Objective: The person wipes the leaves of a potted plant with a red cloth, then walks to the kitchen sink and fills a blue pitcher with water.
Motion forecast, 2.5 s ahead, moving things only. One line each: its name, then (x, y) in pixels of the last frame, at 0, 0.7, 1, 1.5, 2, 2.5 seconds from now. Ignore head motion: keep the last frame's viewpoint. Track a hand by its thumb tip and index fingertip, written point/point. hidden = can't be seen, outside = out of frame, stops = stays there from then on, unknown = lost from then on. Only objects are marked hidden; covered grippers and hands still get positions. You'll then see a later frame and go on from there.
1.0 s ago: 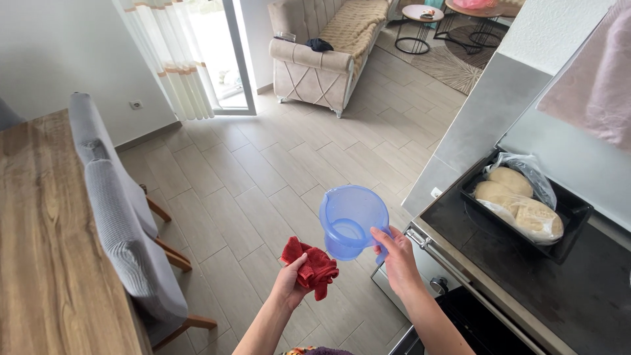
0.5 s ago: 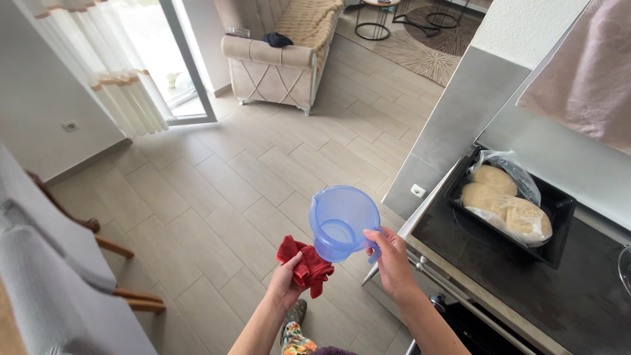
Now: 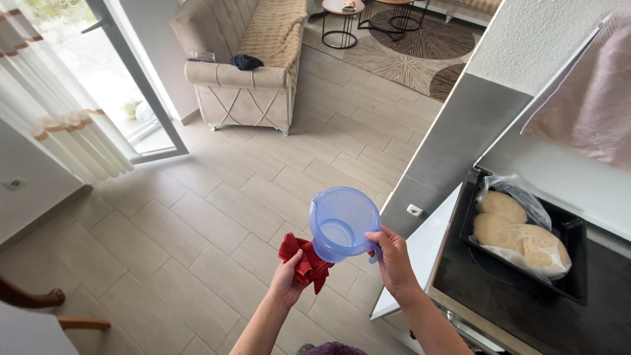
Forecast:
red cloth: (308, 262) (308, 193) (318, 154) (335, 105) (356, 80) (371, 47)
translucent blue plastic pitcher: (344, 223) (332, 155) (336, 117) (351, 65) (373, 49) (395, 20)
left hand: (302, 251)/(309, 247) (305, 181)/(308, 182) (315, 142)/(321, 144) (333, 94)/(336, 96) (359, 70)/(361, 75) (370, 40)/(369, 43)
right hand: (369, 234)/(378, 248) (351, 161)/(353, 166) (353, 122)/(361, 128) (366, 68)/(367, 77) (383, 53)/(382, 59) (403, 25)/(401, 30)

